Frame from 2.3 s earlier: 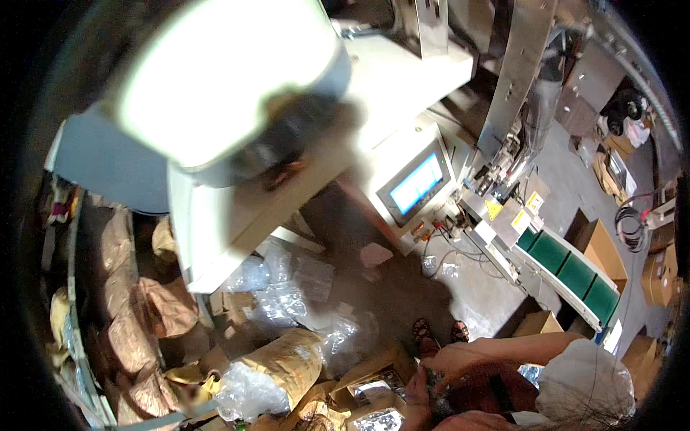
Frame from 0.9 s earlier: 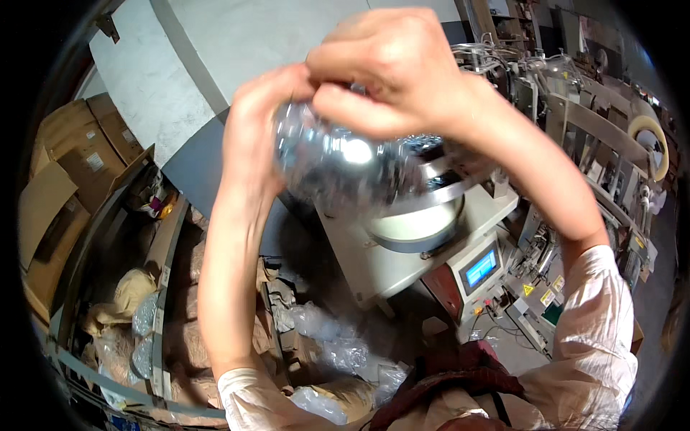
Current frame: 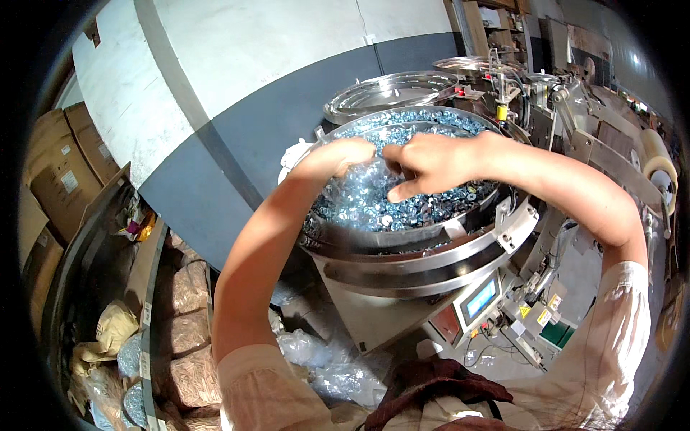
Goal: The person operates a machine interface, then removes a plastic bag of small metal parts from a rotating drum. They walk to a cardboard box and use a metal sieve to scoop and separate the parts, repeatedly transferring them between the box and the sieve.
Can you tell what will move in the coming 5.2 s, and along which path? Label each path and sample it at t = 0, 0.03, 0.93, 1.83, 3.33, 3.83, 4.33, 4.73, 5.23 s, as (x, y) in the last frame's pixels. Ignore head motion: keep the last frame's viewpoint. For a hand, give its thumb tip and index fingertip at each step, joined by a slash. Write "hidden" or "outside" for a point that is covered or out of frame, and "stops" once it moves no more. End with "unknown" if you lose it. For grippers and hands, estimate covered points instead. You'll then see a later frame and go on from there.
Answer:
clear plastic bag of metal washers: (361, 189) (363, 185) (387, 131) (397, 143) (406, 152) (404, 163) (403, 162) (413, 149) (444, 152)
left hand: (366, 152)/(369, 157) (369, 152)/(371, 158) (320, 91)/(338, 110) (367, 109)/(371, 114) (372, 105)/(381, 119) (387, 123)/(386, 127) (375, 113)/(384, 116) (347, 124)/(339, 127) (350, 105)/(353, 123)
right hand: (399, 193)/(401, 169) (400, 193)/(403, 170) (386, 99)/(377, 97) (382, 99)/(387, 110) (403, 120)/(409, 112) (406, 123)/(410, 117) (399, 128)/(408, 121) (429, 136)/(435, 129) (436, 118)/(439, 114)

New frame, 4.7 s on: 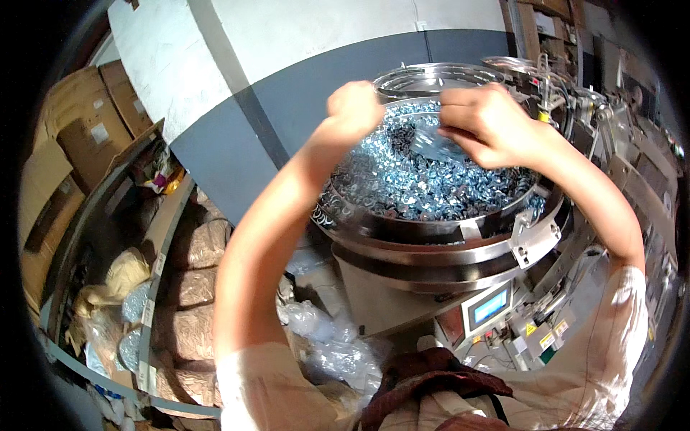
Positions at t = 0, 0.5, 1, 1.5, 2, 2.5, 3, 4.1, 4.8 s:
clear plastic bag of metal washers: (437, 140) (470, 148) (459, 159) (464, 125) (439, 87) (384, 92) (197, 301) hidden hidden
left hand: (376, 105)/(367, 107) (379, 86)/(380, 105) (368, 111)/(357, 132) (341, 109)/(340, 128) (273, 169)/(274, 189) (232, 231)/(237, 245) (196, 314)/(208, 314) (333, 410)/(330, 408) (308, 409)/(308, 411)
right hand: (455, 128)/(462, 122) (466, 111)/(471, 108) (489, 173)/(486, 157) (450, 99)/(455, 105) (427, 52)/(431, 58) (375, 52)/(378, 61) (182, 292)/(188, 290) (458, 400)/(463, 400) (463, 417)/(464, 413)

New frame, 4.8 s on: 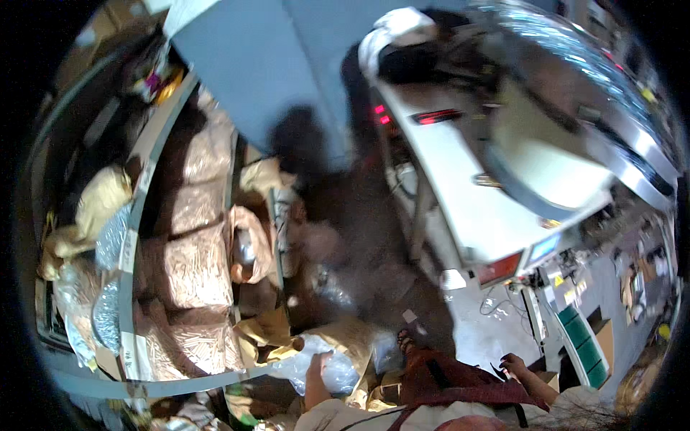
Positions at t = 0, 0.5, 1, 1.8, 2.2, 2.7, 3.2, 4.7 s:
left hand: (330, 353)/(330, 355) (454, 338)/(453, 333) (513, 322)/(511, 323) (534, 420)/(536, 414) (542, 413)/(540, 405) outside unknown
right hand: (502, 364)/(502, 360) (516, 412)/(513, 413) outside outside outside outside unknown

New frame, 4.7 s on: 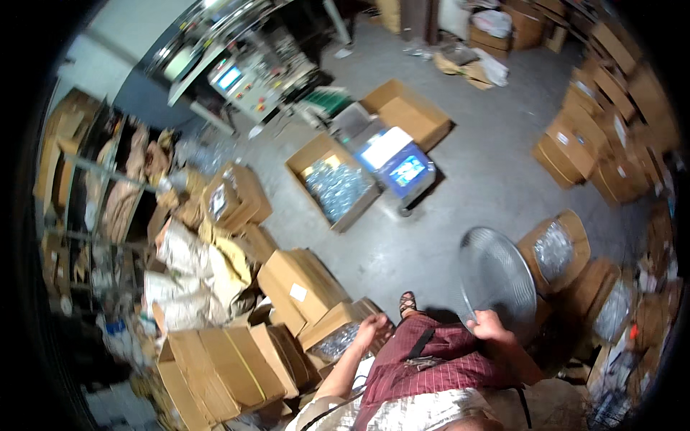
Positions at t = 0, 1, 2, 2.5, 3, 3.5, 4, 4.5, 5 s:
round metal mesh sieve: (498, 282) (306, 231) (314, 243) (321, 252) stops
handful of bagged metal washers: hidden (344, 184) (303, 191) (331, 244) (331, 246) (327, 246) (327, 246) hidden hidden
handful of bagged metal washers: hidden hidden hidden (345, 177) (350, 178) (319, 252) hidden hidden hidden
left hand: (386, 318)/(388, 317) (276, 256)/(275, 251) (289, 256)/(292, 255) (291, 268)/(292, 265) (293, 267)/(295, 264) (292, 267)/(294, 266) (294, 265)/(296, 263) (296, 271)/(297, 269) (296, 259)/(298, 260)
right hand: (472, 323)/(474, 318) (358, 194)/(342, 185) (311, 203)/(302, 195) (346, 188)/(341, 174) (350, 185)/(351, 173) (344, 198)/(339, 183) (356, 192)/(355, 188) (321, 185)/(317, 175) (347, 193)/(336, 190)

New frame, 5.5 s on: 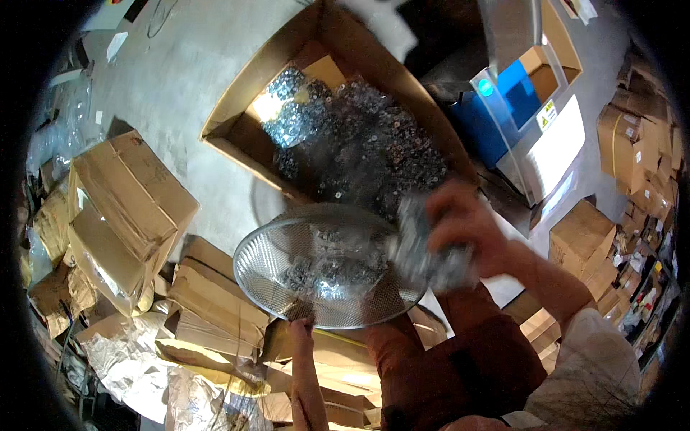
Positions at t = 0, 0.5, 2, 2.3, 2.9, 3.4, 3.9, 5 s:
handful of bagged metal washers: hidden hidden (404, 163) (404, 163) (416, 300) hidden hidden hidden
left hand: (307, 320)/(303, 314) (309, 321)/(302, 314) (310, 317)/(301, 309) (309, 320)/(301, 310) (306, 313)/(298, 304) (300, 309)/(297, 304) (304, 311)/(296, 300) (297, 309)/(295, 302)
right hand: (436, 265)/(421, 241) (398, 158)/(360, 146) (416, 173)/(399, 162) (423, 178)/(401, 164) (435, 322)/(418, 278) (389, 215)/(375, 179) (393, 205)/(387, 180) (395, 161)/(377, 143)

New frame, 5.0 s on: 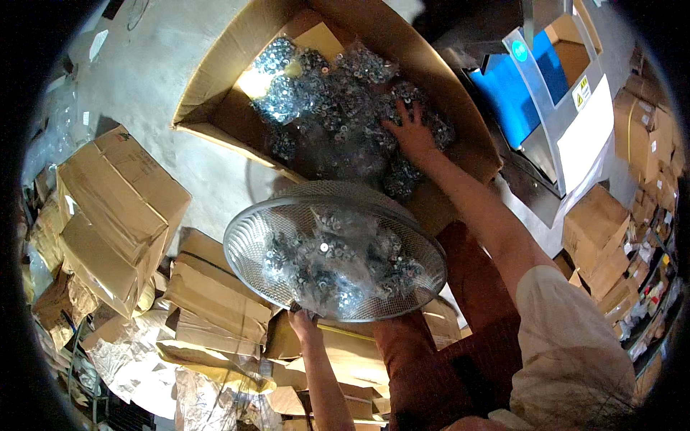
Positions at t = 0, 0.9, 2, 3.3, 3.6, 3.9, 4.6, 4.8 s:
round metal mesh sieve: (335, 253) (323, 245) (334, 250) (521, 369) (537, 344) (548, 324) (564, 321) (556, 325)
handful of bagged metal washers: (408, 121) (428, 325) hidden hidden hidden hidden hidden hidden
handful of bagged metal washers: hidden (463, 135) (480, 253) hidden hidden hidden hidden hidden
left hand: (299, 302)/(297, 293) (300, 297)/(296, 287) (302, 303)/(296, 295) (503, 363)/(499, 358) (563, 320)/(564, 313) (578, 297)/(579, 290) (592, 312)/(590, 308) (587, 309)/(585, 306)
right hand: (404, 136)/(383, 115) (445, 370)/(417, 298) (476, 271)/(473, 237) (533, 374)/(532, 372) (519, 362)/(518, 361) (525, 345)/(521, 345) (527, 338)/(524, 340) (523, 344)/(520, 345)

